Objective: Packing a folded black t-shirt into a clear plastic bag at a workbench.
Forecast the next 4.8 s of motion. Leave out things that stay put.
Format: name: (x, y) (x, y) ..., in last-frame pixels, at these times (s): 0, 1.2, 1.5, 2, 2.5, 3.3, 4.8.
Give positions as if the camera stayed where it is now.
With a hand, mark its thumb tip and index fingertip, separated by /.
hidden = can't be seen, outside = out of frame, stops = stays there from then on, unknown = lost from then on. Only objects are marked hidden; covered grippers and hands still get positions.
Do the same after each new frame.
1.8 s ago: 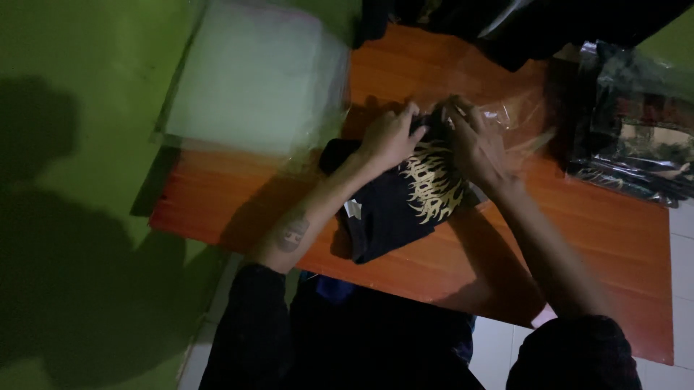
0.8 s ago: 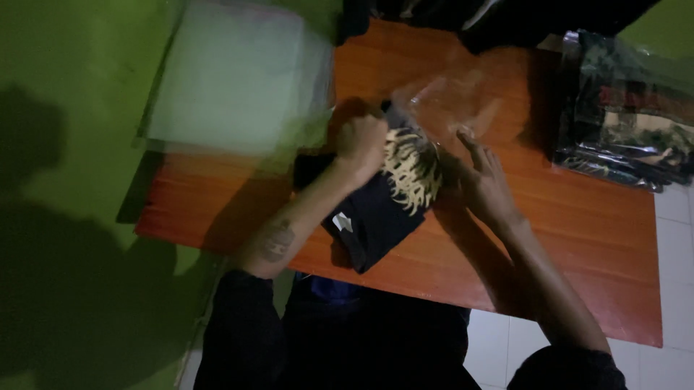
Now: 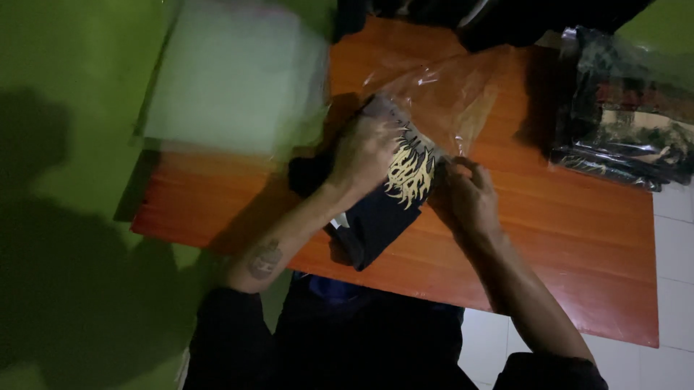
folded black t-shirt with yellow logo: (374, 182) (372, 172) (374, 173) (381, 166) (391, 161) (387, 165) (392, 172)
clear plastic bag: (439, 106) (444, 100) (445, 99) (449, 95) (455, 84) (442, 89) (434, 92)
left hand: (392, 142)/(397, 135) (426, 147)/(442, 117) (419, 133)/(425, 123) (425, 134)/(436, 105) (391, 81)/(364, 72) (373, 130)/(347, 91) (372, 131)/(348, 114)
right hand: (434, 179)/(444, 172) (441, 183)/(444, 188) (434, 183)/(442, 169) (437, 187)/(452, 170) (487, 131)/(496, 132) (462, 150)/(501, 125) (401, 154)/(430, 122)

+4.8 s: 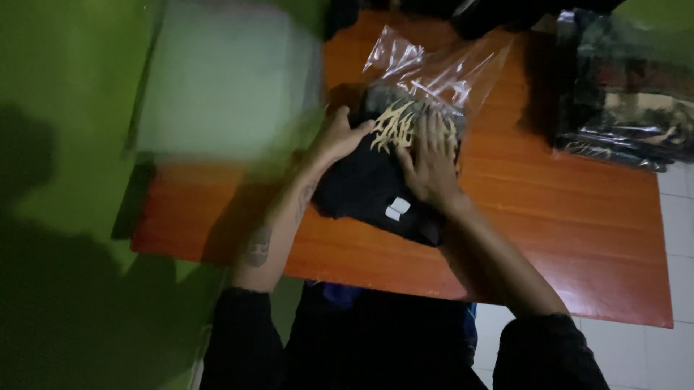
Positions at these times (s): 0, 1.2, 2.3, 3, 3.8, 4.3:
folded black t-shirt with yellow logo: (393, 166) (400, 167) (412, 156) (419, 155) (406, 161) (411, 163)
clear plastic bag: (432, 82) (444, 88) (447, 87) (446, 81) (429, 95) (425, 93)
left hand: (370, 126)/(345, 110) (457, 129)/(461, 105) (465, 97)/(469, 79) (441, 124)/(428, 76) (368, 114)/(367, 107) (374, 138)/(365, 119)
right hand: (401, 147)/(429, 113) (478, 155)/(477, 160) (494, 115)/(467, 101) (455, 149)/(483, 107) (477, 158)/(480, 151) (505, 64)/(499, 66)

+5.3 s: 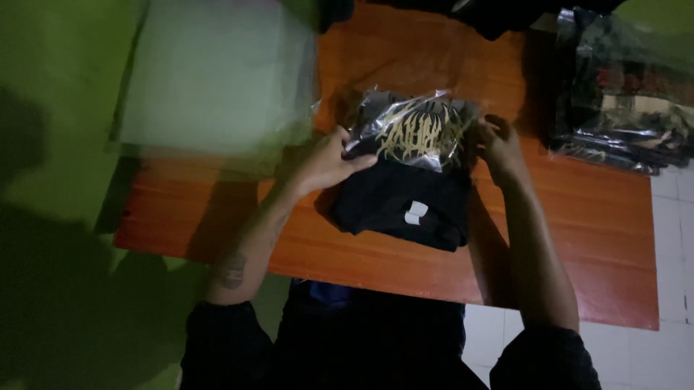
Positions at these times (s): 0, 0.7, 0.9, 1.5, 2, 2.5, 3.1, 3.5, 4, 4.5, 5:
folded black t-shirt with yellow logo: (407, 168) (404, 170) (403, 168) (406, 166) (411, 167) (415, 163) (415, 159) (413, 145) (411, 150) (413, 154) (403, 158)
left hand: (369, 163)/(348, 142) (357, 152)/(346, 133) (359, 153)/(352, 146) (368, 152)/(350, 120) (431, 208)/(443, 185) (466, 142)/(458, 104) (448, 99)/(445, 78) (454, 86)/(449, 62) (396, 158)/(393, 144) (359, 146)/(354, 140) (339, 153)/(335, 140)
right hand: (485, 112)/(483, 114) (388, 239)/(400, 180) (388, 235)/(399, 183) (449, 203)/(449, 181) (476, 174)/(478, 167) (495, 160)/(490, 160) (474, 170)/(480, 151) (479, 170)/(466, 158) (467, 174)/(463, 163) (472, 179)/(470, 170) (449, 216)/(468, 174)

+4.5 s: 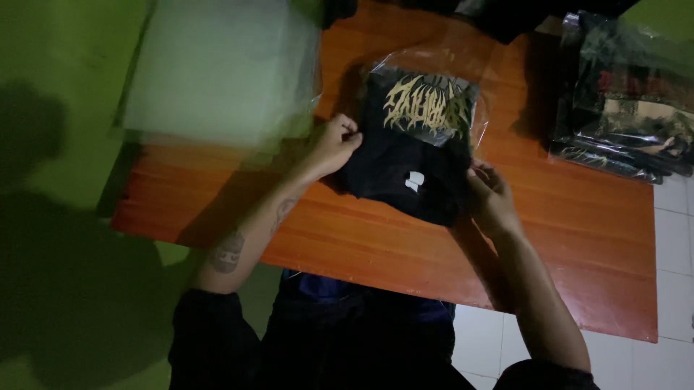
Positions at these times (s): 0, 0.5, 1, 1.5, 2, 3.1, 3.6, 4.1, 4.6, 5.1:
folded black t-shirt with yellow logo: (413, 146) (403, 149) (403, 149) (406, 141) (411, 136) (415, 136) (422, 117) (426, 106) (428, 87) (425, 92)
clear plastic bag: (421, 102) (417, 99) (418, 98) (418, 95) (422, 97) (426, 106) (425, 101) (428, 91) (428, 79) (425, 90)
left hand: (360, 137)/(355, 132) (340, 143)/(336, 131) (330, 196)/(335, 132) (331, 176)/(339, 131) (340, 183)/(343, 132) (345, 152)/(352, 140) (348, 145)/(358, 149) (352, 137)/(357, 155) (352, 143)/(357, 149) (358, 157)/(341, 169)
right hand: (472, 172)/(470, 163) (447, 207)/(468, 167) (424, 237)/(446, 163) (420, 224)/(428, 191) (442, 202)/(452, 174) (371, 199)/(383, 153) (386, 176)/(397, 129) (382, 169)/(393, 127) (381, 144)/(392, 99) (457, 172)/(480, 145)

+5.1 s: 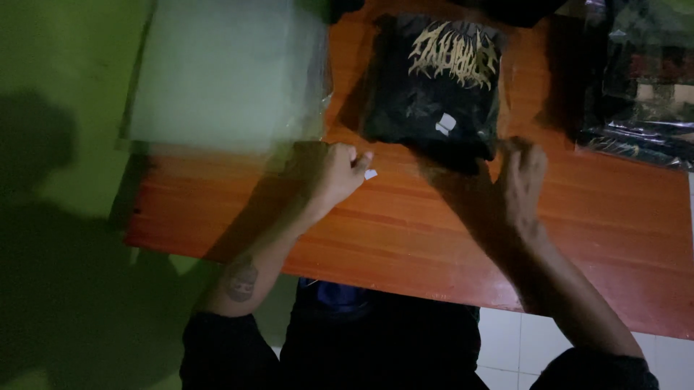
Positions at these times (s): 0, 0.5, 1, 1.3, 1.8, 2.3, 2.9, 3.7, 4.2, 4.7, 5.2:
folded black t-shirt with yellow logo: (436, 89) (442, 94) (447, 82) (445, 78) (450, 62) (424, 102) (407, 140) (411, 132) stops
clear plastic bag: (436, 87) (441, 90) (446, 83) (443, 83) (449, 73) (421, 112) (404, 155) (409, 150) (414, 144) (411, 143) (411, 149)
left hand: (368, 157)/(352, 170) (446, 157)/(469, 127) (464, 140)/(475, 102) (463, 132)/(472, 98) (472, 114)/(483, 65) (379, 180)/(365, 133) (351, 221)/(348, 184) (393, 119)/(382, 83) (412, 98)/(400, 59) (405, 87)/(393, 51) (430, 110)/(434, 75)
right hand: (471, 169)/(495, 141) (509, 143)/(518, 130) (480, 163)/(498, 130) (489, 162)/(498, 128) (474, 153)/(480, 124) (472, 217)/(466, 191) (439, 116)/(441, 80) (412, 114)/(424, 69) (421, 96)/(441, 54) (538, 92)/(537, 68) (429, 271)/(414, 239)

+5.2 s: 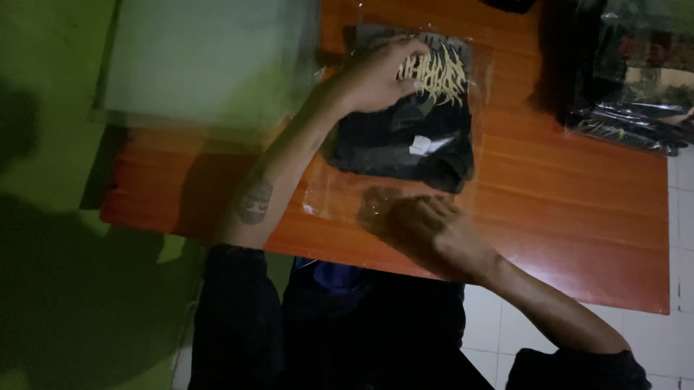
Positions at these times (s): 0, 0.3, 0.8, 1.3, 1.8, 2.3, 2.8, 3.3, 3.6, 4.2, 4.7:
folded black t-shirt with yellow logo: (404, 109) (404, 109) (407, 106) (421, 56) (418, 57) (423, 51) (425, 48) (428, 45) (428, 45) (430, 36) (436, 33)
clear plastic bag: (400, 125) (404, 123) (405, 113) (419, 67) (415, 71) (420, 67) (420, 66) (420, 68) (423, 62) (423, 55) (428, 52)
left hand: (421, 84)/(425, 48) (388, 213)/(399, 161) (381, 156)/(392, 127) (372, 118)/(381, 89) (352, 129)/(352, 106) (353, 105)/(345, 96) (350, 109)/(338, 91) (343, 116)/(324, 79) (386, 84)/(382, 40) (388, 80)/(383, 38) (409, 73)/(405, 32)
right hand: (415, 249)/(401, 216) (426, 221)/(423, 185) (375, 184)/(394, 132) (396, 109)/(413, 67) (381, 106)/(395, 68) (377, 96)/(402, 55) (397, 106)/(428, 70) (406, 173)/(393, 153) (483, 77)/(503, 40) (439, 103)/(443, 65) (438, 12)/outside

